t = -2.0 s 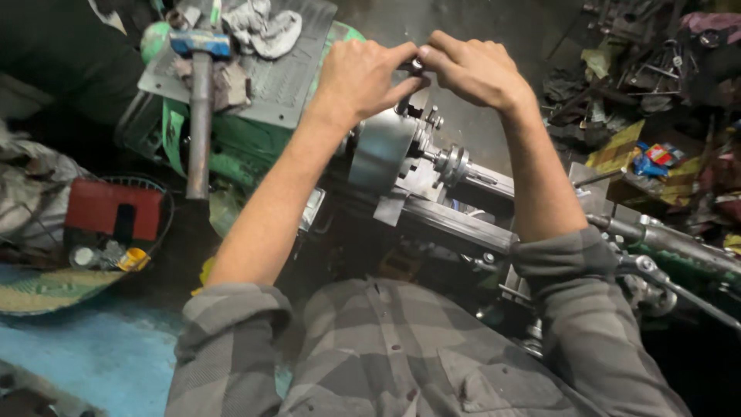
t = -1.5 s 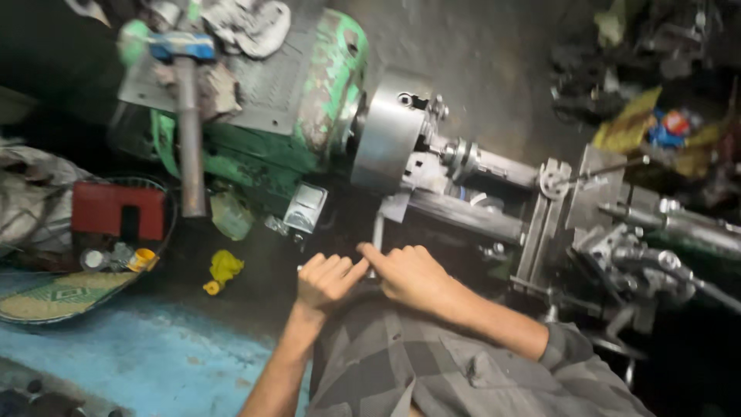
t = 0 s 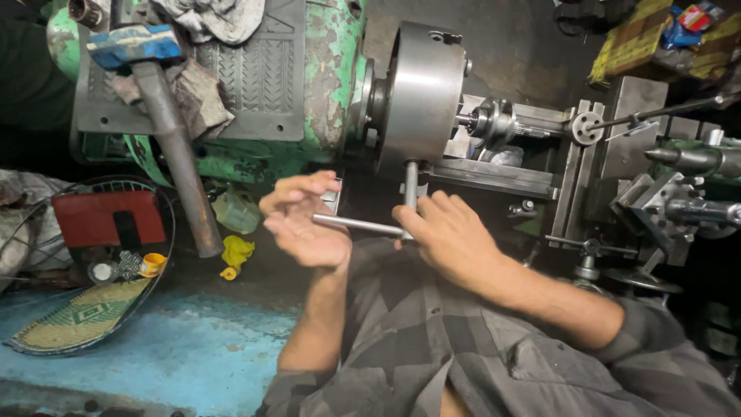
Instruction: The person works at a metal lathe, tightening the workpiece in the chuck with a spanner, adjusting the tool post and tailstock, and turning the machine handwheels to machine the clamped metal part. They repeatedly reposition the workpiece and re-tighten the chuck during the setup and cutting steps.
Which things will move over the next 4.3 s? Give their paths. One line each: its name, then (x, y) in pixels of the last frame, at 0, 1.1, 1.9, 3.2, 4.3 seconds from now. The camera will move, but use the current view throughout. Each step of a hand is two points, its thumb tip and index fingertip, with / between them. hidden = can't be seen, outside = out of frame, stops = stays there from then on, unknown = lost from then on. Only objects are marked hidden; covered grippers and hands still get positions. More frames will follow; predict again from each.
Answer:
steel T-handle chuck key: (403, 226) (406, 221) (438, 258) (448, 252) (455, 247)
left hand: (270, 227)/(299, 198) (380, 236)/(369, 229) (332, 212)/(316, 197) (363, 200)/(358, 187) (403, 190)/(400, 191)
right hand: (399, 246)/(399, 217) (408, 266)/(394, 248) (452, 271)/(444, 267) (465, 260)/(455, 257) (471, 253)/(462, 250)

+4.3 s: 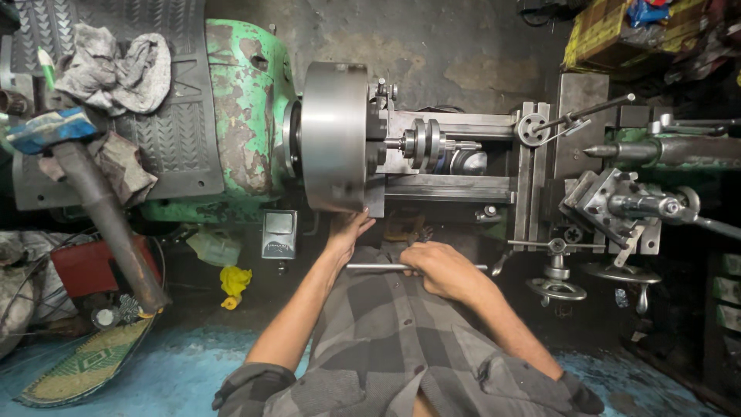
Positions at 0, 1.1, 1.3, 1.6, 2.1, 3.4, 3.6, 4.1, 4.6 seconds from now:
steel T-handle chuck key: (405, 266) (409, 258) (408, 256) (409, 258) (421, 260) (404, 96) (357, 115) (315, 84) (333, 114)
round steel lathe chuck: (338, 137) (338, 137) (338, 137) (338, 137) (338, 137) (343, 130) (343, 134) (300, 234) (300, 234)
left hand: (366, 210)/(364, 210) (361, 217)/(362, 213) (358, 229)/(353, 223) (330, 243)/(322, 256) (292, 180)/(302, 183) (321, 205)/(325, 177) (325, 196)/(315, 169) (312, 162)/(286, 118) (331, 123)/(331, 92)
right hand: (421, 271)/(412, 269) (421, 264)/(414, 262) (423, 262)/(414, 260) (428, 265)/(416, 263) (442, 268)/(429, 264) (430, 127)/(415, 125) (390, 138)/(364, 132) (325, 128)/(328, 68) (281, 217)/(323, 120)

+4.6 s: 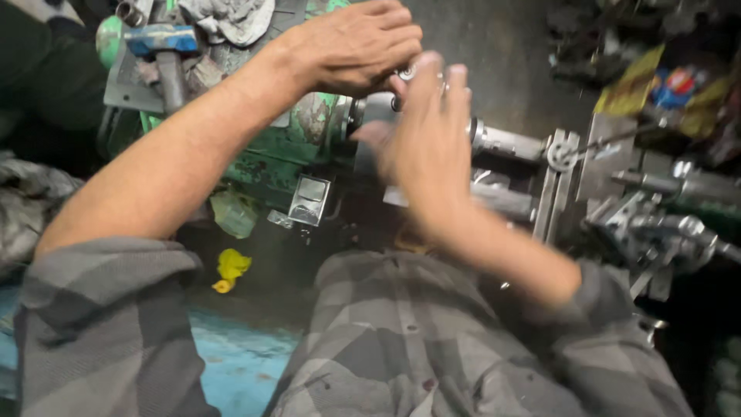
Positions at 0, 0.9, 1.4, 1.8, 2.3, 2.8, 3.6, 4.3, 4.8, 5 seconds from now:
steel T-handle chuck key: (405, 76) (405, 78) (409, 76) (410, 82) (376, 255) (406, 156) (364, 207) (361, 239) (361, 238) (352, 256)
round steel lathe chuck: (376, 130) (376, 130) (376, 130) (376, 130) (400, 107) (399, 96) (393, 112) stops
left hand: (401, 84)/(409, 56) (402, 98)/(403, 63) (404, 96)/(403, 65) (395, 94)/(401, 68) (370, 257)/(369, 255) (371, 137)/(364, 127) (285, 164)/(287, 135) (312, 270)/(299, 266) (314, 257)/(323, 259) (287, 222)/(315, 233)
right hand: (355, 132)/(422, 45) (356, 127)/(443, 40) (371, 144)/(454, 28) (390, 120)/(432, 52) (370, 267)/(361, 257) (424, 183)/(408, 162) (381, 248)/(362, 225) (357, 261)/(356, 253) (349, 273)/(348, 263) (346, 285)/(345, 276)

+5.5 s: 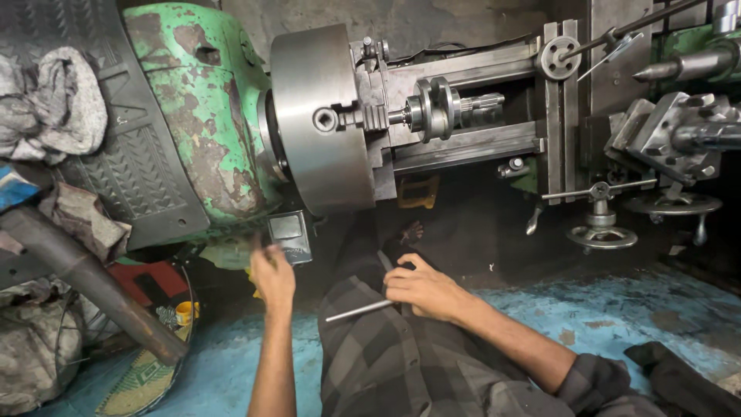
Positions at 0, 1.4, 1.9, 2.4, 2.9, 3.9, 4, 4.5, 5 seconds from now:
steel T-handle chuck key: (387, 295) (343, 228) (337, 225) (330, 221) stops
large carriage handwheel: (673, 204) (673, 204) (647, 198) (644, 194) (640, 195) (646, 205) stops
lathe carriage with tool post: (671, 136) (671, 136) (671, 136) (671, 136) (669, 131) (663, 136) (656, 137) (668, 136) (648, 138)
round-base surface gauge with pointer: (559, 58) (559, 58) (559, 58) (559, 58) (559, 58) (559, 58) (559, 58) (559, 47) (541, 48)
left hand: (273, 243)/(257, 237) (345, 231)/(336, 229) (333, 218)/(310, 198) (376, 227)/(349, 213) (454, 187)/(438, 164) (521, 89)/(524, 91) (528, 120)/(524, 119) (589, 123)/(568, 71) (597, 96)/(559, 45)
right hand: (407, 299)/(395, 298) (636, 232)/(635, 234) (684, 176)/(663, 208) (594, 192)/(601, 197) (594, 214)/(597, 226) (614, 188)/(608, 196) (645, 195)/(639, 200) (645, 216)/(639, 224) (665, 215)/(661, 216)

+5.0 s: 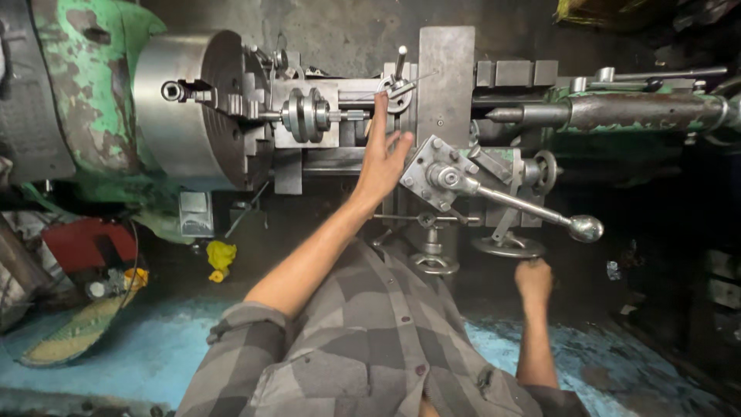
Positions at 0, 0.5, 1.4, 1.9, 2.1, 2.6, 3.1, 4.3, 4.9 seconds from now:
large carriage handwheel: (508, 246) (507, 248) (500, 250) (494, 249) stops
lathe carriage with tool post: (438, 174) (435, 175) (428, 178) (415, 179) stops
round-base surface gauge with pointer: (395, 95) (394, 93) (378, 96) stops
green tailstock with pointed center: (634, 112) (634, 112) (634, 112) (634, 112) (634, 112) (633, 105) (610, 120) (515, 117) (515, 117)
long steel tailstock clamp lever: (669, 75) (669, 75) (669, 75) (669, 75) (669, 75) (669, 75) (669, 75) (592, 57) (549, 46)
left hand: (407, 136)/(378, 93) (406, 136)/(371, 94) (267, 167)/(249, 159) (160, 117)/(134, 90) (162, 114)/(133, 85) (182, 145)/(131, 107) (185, 149)/(129, 110) (180, 135)/(127, 95) (178, 132)/(125, 93)
right hand: (524, 254)/(527, 255) (466, 241)/(472, 235) (463, 241)/(471, 247) (494, 269)/(507, 271) (642, 239)/(647, 219) (651, 84)/(658, 70) (662, 64)/(670, 56) (625, 31)/(633, 59) unknown

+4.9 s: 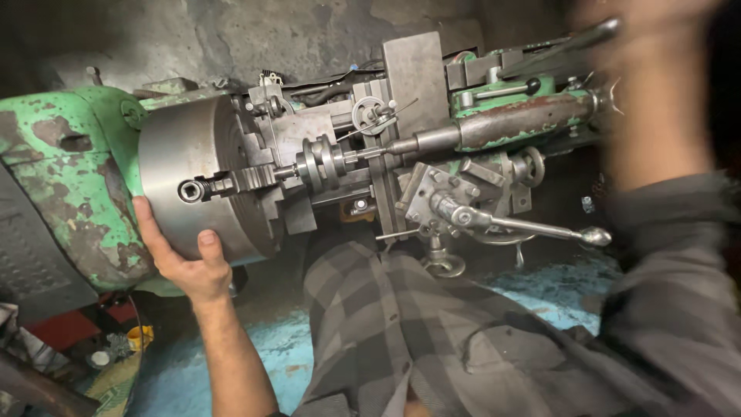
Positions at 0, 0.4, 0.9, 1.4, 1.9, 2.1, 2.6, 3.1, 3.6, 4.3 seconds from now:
long steel tailstock clamp lever: (550, 55) (521, 59) stops
left hand: (212, 231)/(138, 203) (211, 229)/(139, 201) (202, 222)/(145, 208) (342, 160)/(334, 95) (338, 166)/(335, 104) (339, 164)/(336, 101) (235, 212)/(244, 208) (176, 194)/(149, 166) (381, 192)/(351, 155) (379, 179)/(338, 145)

